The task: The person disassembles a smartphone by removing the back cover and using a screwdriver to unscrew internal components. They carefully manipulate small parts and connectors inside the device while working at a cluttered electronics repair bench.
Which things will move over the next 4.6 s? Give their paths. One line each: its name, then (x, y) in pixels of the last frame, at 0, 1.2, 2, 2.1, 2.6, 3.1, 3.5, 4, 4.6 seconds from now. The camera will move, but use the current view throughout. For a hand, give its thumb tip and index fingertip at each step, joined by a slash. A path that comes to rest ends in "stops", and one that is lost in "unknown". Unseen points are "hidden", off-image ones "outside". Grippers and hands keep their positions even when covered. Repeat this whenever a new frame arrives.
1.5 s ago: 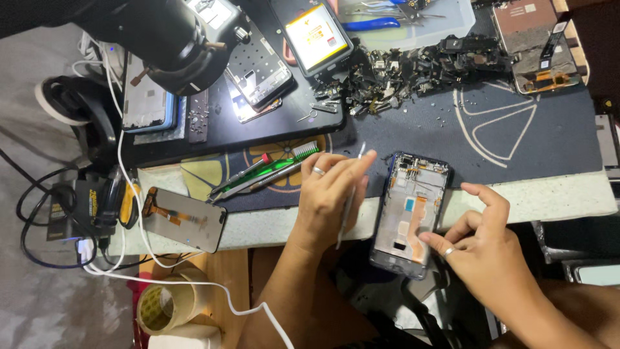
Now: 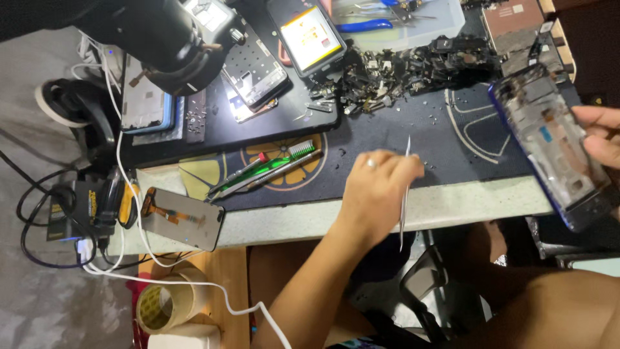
opened dark blue smartphone chassis: (552, 147) (527, 175) (460, 184) (449, 185) (413, 191) (405, 183) (404, 190) (402, 192) (401, 198)
slim silver precision knife: (405, 193) (406, 133) (354, 242) (358, 237) (308, 229) (310, 211) (330, 222) (327, 221) (336, 231)
left hand: (411, 177)/(418, 170) (404, 109)/(409, 88) (376, 218)/(354, 216) (377, 222)/(361, 216) (328, 195)/(324, 176) (329, 192)/(325, 181) (344, 204)/(338, 197) (341, 203)/(337, 197) (351, 213)/(348, 211)
right hand: (588, 144)/(579, 120) (559, 157)/(538, 140) (484, 160)/(465, 144) (470, 166)/(451, 152) (424, 175)/(420, 161) (386, 209)/(373, 173) (386, 210)/(366, 173) (385, 213)/(370, 175) (380, 212)/(375, 172)

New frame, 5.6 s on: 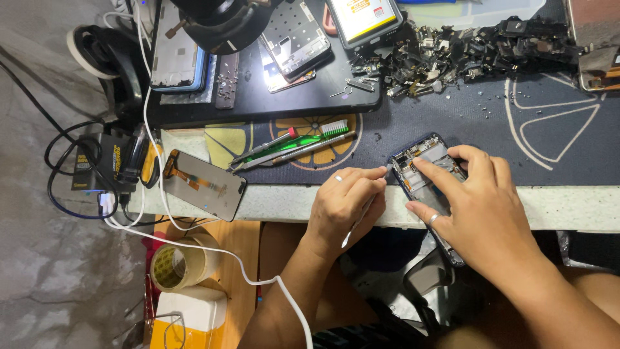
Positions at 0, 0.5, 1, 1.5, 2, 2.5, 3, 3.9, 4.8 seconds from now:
slim silver precision knife: (366, 207) (365, 204) (364, 200) (365, 195) (362, 193) (363, 192) (348, 197) (381, 171) (376, 165)
left hand: (382, 192)/(378, 186) (383, 190)/(378, 184) (384, 186)/(377, 181) (385, 179)/(377, 178) (382, 179)/(376, 175) (384, 177)/(376, 178) (378, 179)/(372, 172) (387, 167)/(387, 167) (390, 166)/(384, 162)
right hand: (413, 209)/(419, 164) (412, 211)/(406, 159) (413, 210)/(405, 162) (413, 211)/(403, 161) stops

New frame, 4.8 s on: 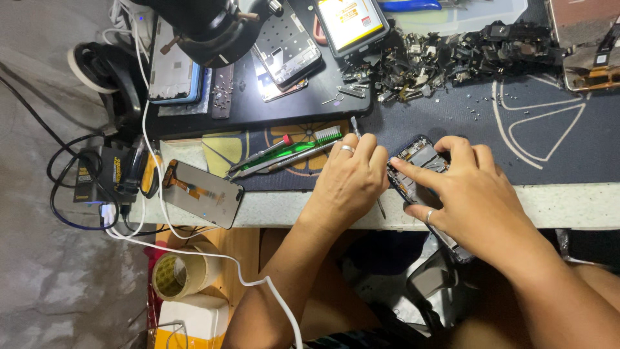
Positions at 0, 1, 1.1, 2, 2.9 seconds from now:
opened dark blue smartphone chassis: (441, 197) (442, 193) (443, 192) (454, 187) (456, 185)
slim silver precision knife: (368, 168) (339, 201) (341, 198) (351, 180) (361, 202)
left hand: (382, 168)/(376, 164) (367, 183)/(363, 182) (356, 189)/(366, 181) (375, 171)/(374, 162) (381, 187)/(383, 179)
right hand: (407, 214)/(392, 162) (418, 215)/(397, 177) (422, 214)/(399, 178) (430, 213)/(400, 176) (433, 210)/(400, 175)

